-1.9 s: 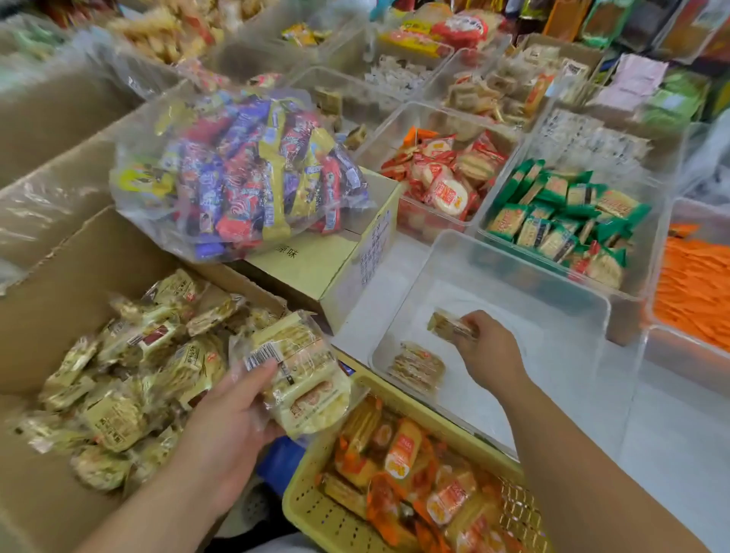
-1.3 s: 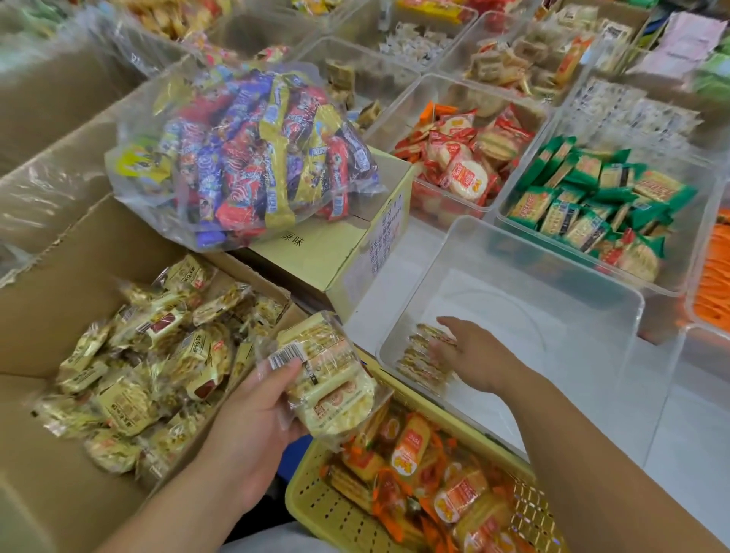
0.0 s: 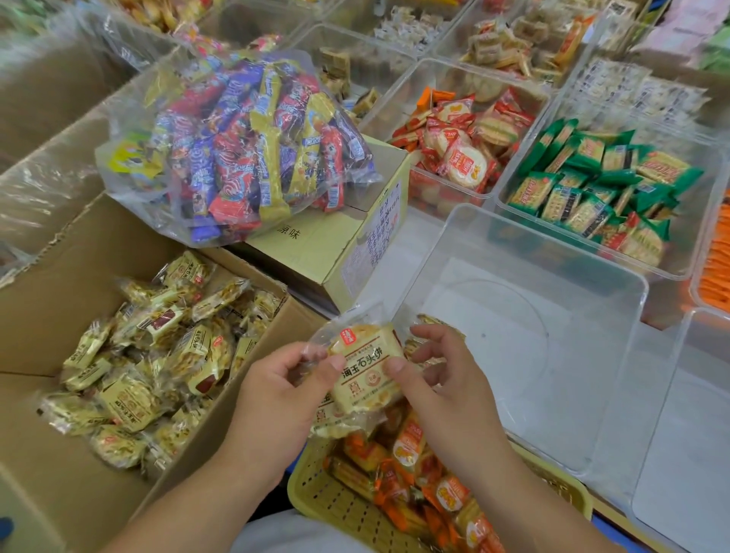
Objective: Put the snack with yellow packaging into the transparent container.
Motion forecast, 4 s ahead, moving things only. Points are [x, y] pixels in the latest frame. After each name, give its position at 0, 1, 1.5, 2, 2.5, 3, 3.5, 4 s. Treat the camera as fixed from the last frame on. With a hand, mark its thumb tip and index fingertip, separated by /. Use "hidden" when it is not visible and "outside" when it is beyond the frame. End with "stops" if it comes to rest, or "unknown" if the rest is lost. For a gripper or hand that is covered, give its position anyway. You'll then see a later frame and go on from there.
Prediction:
yellow snack packet: [365, 363] [488, 295] [433, 318] [436, 318] stops
yellow snack packet: [333, 417] [313, 381] [308, 383] [325, 364] [436, 328] [458, 283] [441, 300] [447, 304]
left hand: [340, 361]/[345, 360] [257, 336]/[301, 341] [257, 349]/[295, 348] [292, 353]/[298, 326] [431, 388]/[423, 308] [419, 400]/[391, 324] [415, 399]/[393, 321] [187, 390]/[180, 357]
right hand: [395, 361]/[407, 329] [497, 301]/[528, 229] [426, 315]/[430, 306] [408, 314]/[410, 299] [444, 325]/[429, 313] [469, 288]/[465, 277] [434, 304]/[445, 281] [194, 419]/[212, 372]

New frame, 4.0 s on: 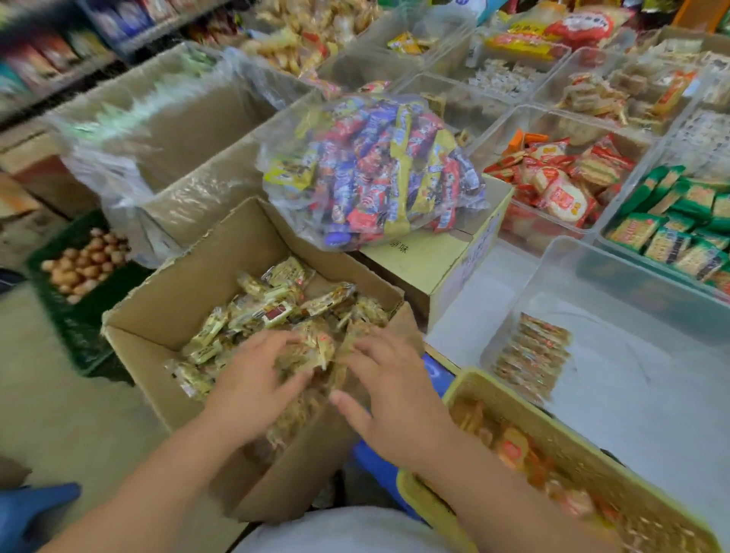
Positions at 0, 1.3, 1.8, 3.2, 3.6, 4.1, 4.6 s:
yellow snack packet: hidden hidden hidden [249, 359] [350, 388] [518, 433] [630, 329]
yellow snack packet: hidden hidden hidden [224, 390] [313, 413] [448, 402] [492, 364]
yellow snack packet: hidden hidden hidden [197, 357] [276, 375] [409, 364] [453, 335]
yellow snack packet: hidden hidden hidden [218, 307] [295, 316] [435, 304] [463, 286]
yellow snack packet: hidden hidden hidden hidden hidden [488, 347] [509, 316]
left hand: [311, 371]/[306, 341] [236, 396]/[255, 356] [185, 358]/[191, 317] [181, 349]/[237, 336] [272, 360]/[309, 351] [422, 351]/[435, 339] [446, 321]/[463, 319]
right hand: [333, 392]/[338, 357] [256, 330]/[298, 314] [264, 359]/[317, 322] [264, 378]/[286, 330] [372, 437]/[351, 350] [505, 438]/[529, 420] [637, 342]/[650, 330]

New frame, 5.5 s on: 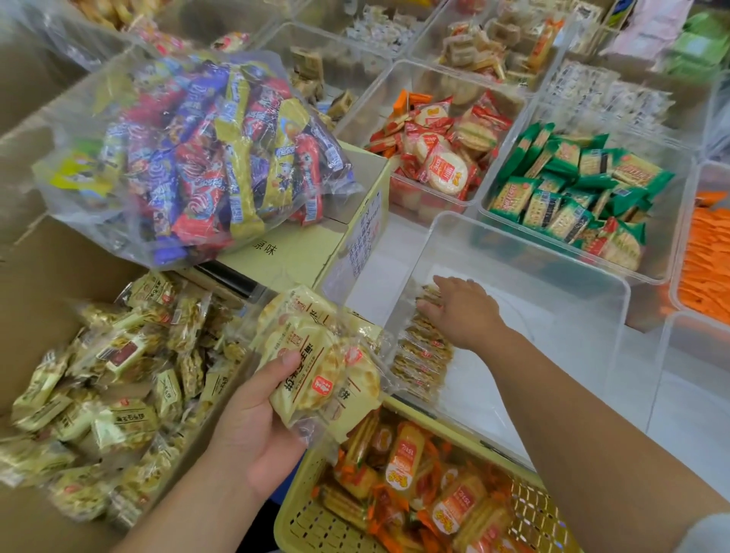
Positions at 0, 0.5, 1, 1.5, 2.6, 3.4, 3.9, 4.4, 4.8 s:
yellow snack packet: [432, 299] [440, 313] stops
yellow snack packet: [355, 395] [359, 405] [374, 423] [490, 276] [436, 287] [446, 300] stops
yellow snack packet: [305, 371] [312, 375] [305, 363] [307, 369] [322, 381] [337, 425] [356, 415] [449, 279] [449, 270]
yellow snack packet: [299, 310] [301, 318] [290, 331] [289, 325] [300, 324] [338, 362] [334, 349] [330, 334] [327, 340]
yellow snack packet: [363, 335] [362, 336] [360, 348] [359, 362] [372, 367] hidden hidden [362, 385] [359, 399]
left hand: [309, 360]/[321, 345] [310, 361]/[329, 335] [302, 348]/[328, 336] [305, 360]/[316, 343] [321, 368]/[326, 344] [286, 347]/[352, 346] [324, 366]/[354, 347] [309, 337]/[335, 321] [311, 349]/[332, 330]
right hand: [419, 299]/[435, 279] [343, 460]/[360, 348] [385, 441]/[397, 410] [483, 264]/[494, 252] [426, 283]/[431, 265] [339, 474]/[329, 408] [374, 447]/[352, 415] [476, 305]/[462, 271] [459, 272]/[451, 261]

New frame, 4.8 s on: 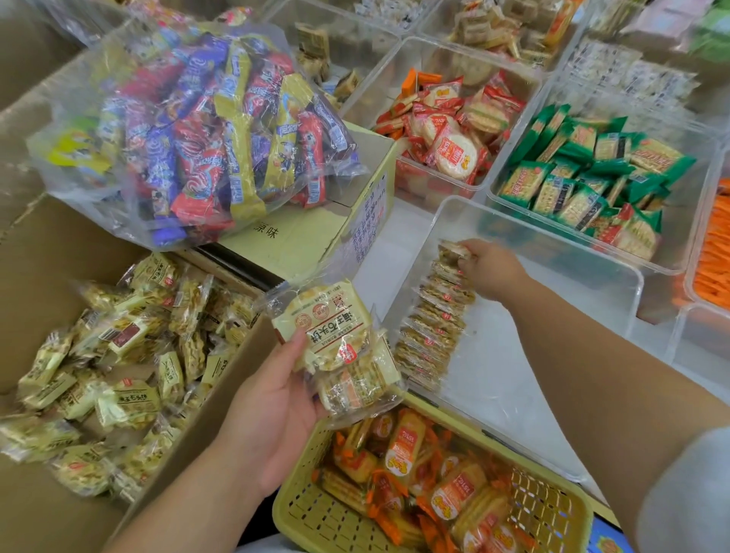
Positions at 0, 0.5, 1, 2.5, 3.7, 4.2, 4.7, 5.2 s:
yellow snack packet: [326, 324] [323, 323] [355, 350] [452, 252] [465, 252] stops
yellow snack packet: [359, 384] [356, 380] [359, 429] [339, 387] [439, 418] [504, 372] [458, 397] [459, 398]
left hand: [311, 333]/[333, 315] [306, 334]/[334, 316] [348, 341]/[364, 331] [292, 339]/[327, 350] [423, 394]/[425, 396] [426, 362]/[413, 350] [421, 408]/[381, 332] [387, 411]/[377, 336]
right hand: [465, 260]/[457, 248] [453, 269]/[455, 253] [355, 426]/[349, 336] [457, 243]/[470, 246] [490, 429]/[501, 388] [513, 381]/[502, 347] [463, 396]/[455, 380] [463, 376]/[470, 354]

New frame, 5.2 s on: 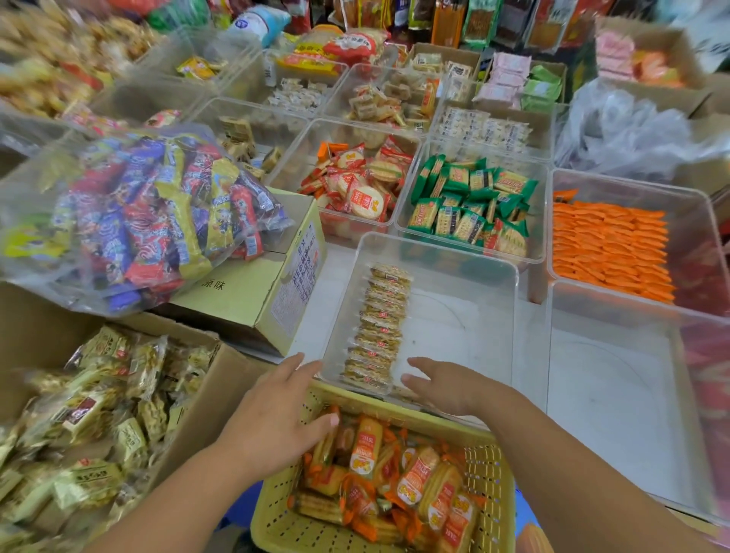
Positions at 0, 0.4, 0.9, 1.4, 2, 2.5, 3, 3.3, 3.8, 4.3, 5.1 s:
yellow snack packet: hidden hidden hidden hidden [60, 427] outside outside [137, 511] [297, 431] [315, 422] [451, 338]
yellow snack packet: hidden hidden hidden hidden hidden hidden outside outside [292, 506] [267, 386] [272, 402]
yellow snack packet: hidden hidden hidden hidden hidden hidden outside outside [249, 504] [263, 453] [270, 469]
left hand: [337, 410]/[321, 352] [143, 462]/[131, 416] outside [56, 444]/[42, 388] [68, 458]/[86, 403] outside outside/[65, 495] [59, 489]/[153, 465] [230, 419]/[263, 416] [318, 432]/[301, 408] [246, 416]/[255, 397]
right hand: [401, 373]/[408, 356] [192, 470]/[202, 417] [82, 545]/[115, 497] [96, 540]/[126, 493] [88, 544]/[118, 494] [78, 548]/[112, 494] outside [158, 498]/[158, 461] [326, 456]/[312, 435] [336, 420]/[326, 370] [468, 332]/[461, 308]

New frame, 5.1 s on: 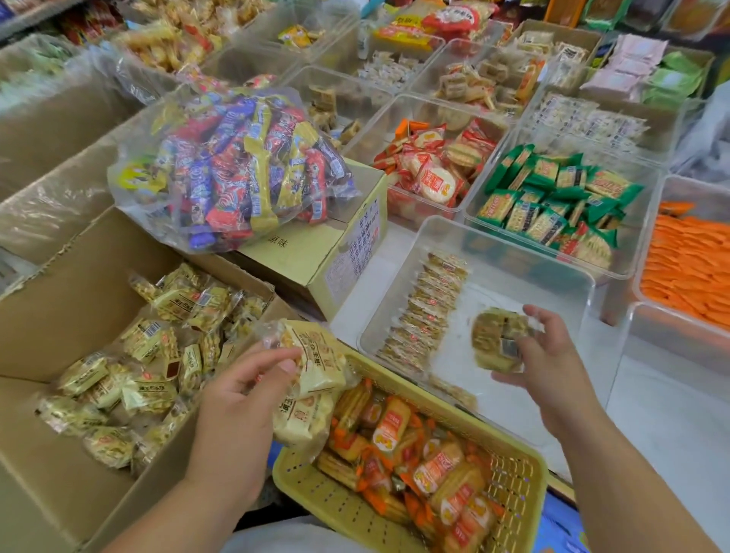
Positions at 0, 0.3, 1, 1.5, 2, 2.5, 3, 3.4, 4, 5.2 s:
yellow snack packet: [502, 340] [464, 356] [441, 371] [453, 379] stops
yellow snack packet: [314, 356] [320, 365] [331, 370] [385, 372] [491, 320] [449, 365] [461, 363] stops
yellow snack packet: [301, 416] [306, 424] [300, 427] [337, 433] [314, 390] [310, 398] [370, 348] [490, 333] [460, 348] [422, 365]
left hand: [289, 363]/[299, 348] [289, 367]/[300, 351] [286, 371]/[305, 356] [356, 412]/[365, 350] [298, 393]/[293, 329] [281, 374]/[281, 325] [345, 338]/[352, 287] [439, 355]/[439, 303] [412, 375]/[370, 312] [184, 408]/[181, 363]
right hand: [522, 338]/[519, 310] [470, 358]/[465, 336] [430, 357]/[440, 338] [356, 383]/[362, 343] [502, 331]/[499, 316] [456, 365]/[455, 349] [423, 350]/[407, 334] [488, 338]/[480, 321] [456, 344]/[453, 331] [261, 393]/[278, 340]

